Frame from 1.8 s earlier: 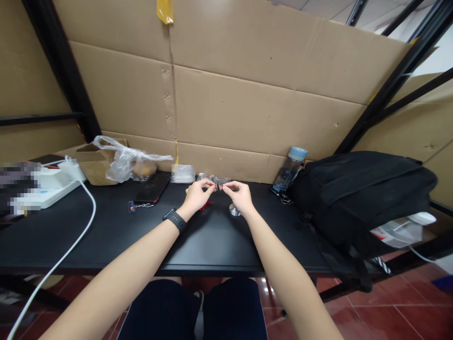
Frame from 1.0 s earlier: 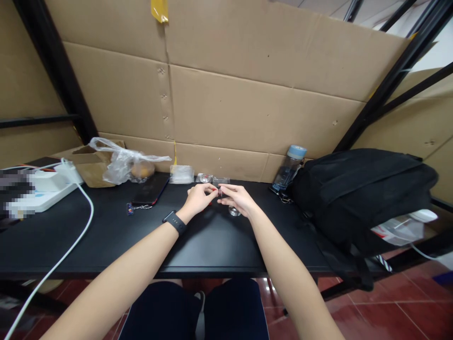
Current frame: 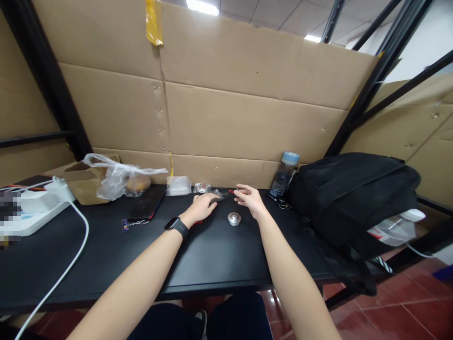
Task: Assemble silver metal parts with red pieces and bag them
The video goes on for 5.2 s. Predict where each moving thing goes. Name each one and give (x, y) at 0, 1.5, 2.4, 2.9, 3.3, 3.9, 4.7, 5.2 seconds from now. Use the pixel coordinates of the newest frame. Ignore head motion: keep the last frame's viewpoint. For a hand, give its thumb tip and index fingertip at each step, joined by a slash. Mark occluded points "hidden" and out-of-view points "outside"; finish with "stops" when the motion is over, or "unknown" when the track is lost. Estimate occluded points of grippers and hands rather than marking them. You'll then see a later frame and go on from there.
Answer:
pair of silver discs with red pieces: (232, 192) (229, 203) (222, 203) (220, 202) (217, 201) (215, 205) (216, 204) (217, 190)
small clear plastic bag: (217, 195) (215, 198) (216, 199) (220, 204) (217, 199) (215, 204) (214, 204) (217, 190)
left hand: (216, 204)/(221, 198) (221, 218)/(225, 210) (220, 220)/(226, 215) (212, 208)/(216, 202) (209, 199)/(211, 199) (210, 208)/(212, 205) (197, 200)/(201, 202) (200, 209)/(201, 209)
right hand: (234, 191)/(236, 186) (225, 210)/(225, 203) (223, 204)/(223, 200) (228, 198)/(222, 194) (224, 202)/(224, 203) (223, 208)/(219, 204) (219, 208)/(216, 205) (224, 197)/(223, 195)

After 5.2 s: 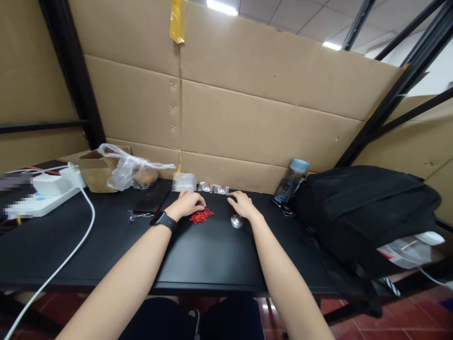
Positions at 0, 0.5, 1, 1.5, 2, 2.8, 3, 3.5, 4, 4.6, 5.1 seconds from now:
silver metal disc: (236, 221) (236, 220) (238, 214) (225, 200) (225, 196) (223, 198) (223, 201) (226, 210) stops
small red piece: hidden (209, 200) (217, 203) (218, 199) (219, 197) (219, 199) (224, 201) (228, 206) (230, 206) hidden hidden
silver metal disc: hidden hidden (238, 223) (238, 223) (238, 223) (238, 223) (238, 223) (238, 223) (237, 219) (231, 200) (230, 198)
small red piece: hidden hidden hidden hidden hidden hidden hidden hidden (214, 212) (217, 201) (217, 199)
left hand: (204, 207)/(205, 208) (207, 198)/(209, 198) (217, 203)/(218, 205) (221, 201)/(222, 200) (221, 198)/(222, 198) (219, 199)/(222, 198) (221, 205)/(226, 197) (212, 213)/(213, 210) (216, 213)/(216, 214) (220, 201)/(218, 201) (219, 200)/(219, 201)
right hand: (229, 199)/(228, 196) (239, 231)/(233, 217) (237, 224)/(232, 212) (220, 210)/(223, 193) (219, 207)/(225, 197) (224, 202)/(224, 203) (225, 204)/(225, 205) (229, 204)/(229, 207) (237, 230)/(234, 219) (227, 210)/(226, 198) (227, 207)/(226, 195)

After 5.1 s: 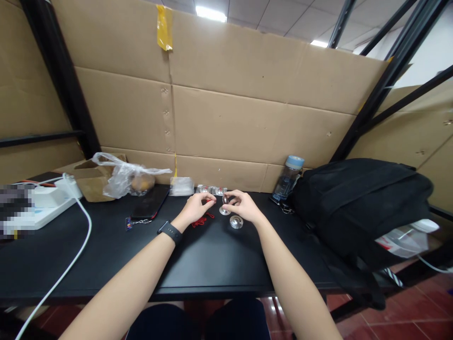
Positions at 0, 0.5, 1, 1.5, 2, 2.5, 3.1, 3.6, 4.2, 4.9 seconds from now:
silver metal disc: (224, 211) (224, 211) (224, 211) (224, 211) (224, 211) (223, 211) (222, 195) (219, 200) (218, 201) (232, 194)
silver metal disc: (226, 198) (219, 199) (218, 198) (218, 199) (217, 203) (214, 205) (212, 194) (216, 199) (215, 201) (231, 196)
left hand: (216, 202)/(216, 202) (216, 200)/(217, 200) (215, 199)/(217, 199) (214, 195)/(219, 194) (220, 208)/(220, 206) (216, 203)/(215, 204) (211, 197)/(211, 198) (215, 197)/(214, 197) (215, 200)/(214, 200) (182, 193)/(184, 189)
right hand: (224, 208)/(223, 196) (216, 208)/(221, 190) (216, 205)/(221, 201) (220, 203)/(221, 206) (222, 202)/(222, 206) (226, 210)/(225, 207) (226, 196)/(226, 197) (219, 199)/(221, 199) (218, 202)/(217, 194) (227, 198)/(230, 188)

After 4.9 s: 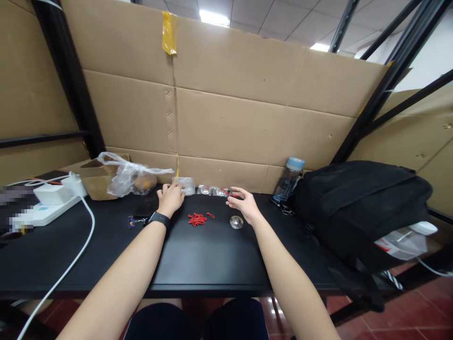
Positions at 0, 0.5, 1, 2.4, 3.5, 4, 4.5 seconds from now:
silver metal disc: (233, 194) (234, 194) (234, 194) (225, 208) (220, 205) stops
silver metal disc: (231, 195) (233, 195) (233, 195) (224, 209) (220, 205) stops
small clear plastic bag: (184, 183) (188, 180) (216, 203) stops
left hand: (184, 192)/(185, 189) (188, 188)/(189, 188) (216, 212)/(218, 213) (221, 218)/(226, 217) (214, 206)/(214, 207) (209, 204)/(213, 200) (209, 204)/(214, 204)
right hand: (228, 198)/(231, 188) (232, 196)/(235, 187) (233, 199)/(237, 195) (226, 212)/(226, 208) (225, 208)/(225, 207) (225, 204)/(224, 201) (222, 206)/(219, 205)

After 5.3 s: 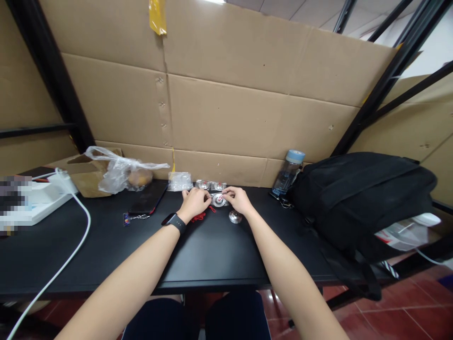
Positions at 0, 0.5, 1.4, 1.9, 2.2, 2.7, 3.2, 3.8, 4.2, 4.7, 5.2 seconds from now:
silver metal disc: (219, 199) (229, 198) (232, 188) stops
silver metal disc: (219, 200) (229, 198) (232, 188) stops
small clear plastic bag: (219, 199) (228, 198) (232, 188) stops
silver metal disc: (235, 216) (235, 216) (234, 215) (228, 197) (219, 195) stops
small red piece: hidden (212, 210) (212, 204) (215, 198) (214, 194) stops
left hand: (210, 198)/(209, 201) (210, 209)/(213, 209) (210, 202)/(209, 206) (214, 196)/(214, 198) (215, 195)/(215, 195) stops
right hand: (223, 196)/(222, 194) (237, 198)/(228, 199) (237, 227)/(231, 214) (227, 207)/(225, 194) (215, 205)/(218, 190) stops

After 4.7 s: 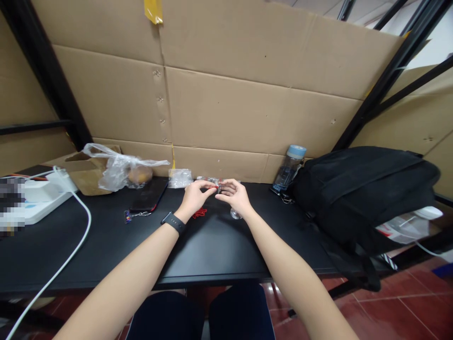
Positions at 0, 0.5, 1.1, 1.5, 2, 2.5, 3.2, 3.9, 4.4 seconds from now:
silver metal disc: (220, 189) (220, 189) (220, 189) (220, 187) (220, 187) (223, 199) (227, 201) stops
small red piece: (215, 188) (215, 189) (217, 189) (219, 188) (222, 188) (226, 197) (230, 198) hidden hidden
silver metal disc: (236, 213) (236, 213) (236, 213) (236, 213) (236, 213) (236, 213) (236, 212) (235, 198) (228, 190)
small red piece: hidden hidden hidden hidden hidden hidden (206, 209) (211, 199) (216, 214)
left hand: (216, 189)/(217, 187) (216, 190)/(217, 189) (216, 190)/(218, 190) (215, 189)/(216, 189) (215, 185)/(220, 185) (211, 191)/(215, 190) (209, 208)/(207, 209) (215, 190)/(212, 193) (217, 196)/(216, 196)
right hand: (217, 197)/(223, 185) (216, 199)/(220, 187) (216, 199)/(221, 188) (219, 191)/(218, 188) (221, 190)/(221, 194) (227, 193)/(226, 196) (239, 220)/(237, 210) (233, 208)/(232, 197) (229, 201)/(228, 190)

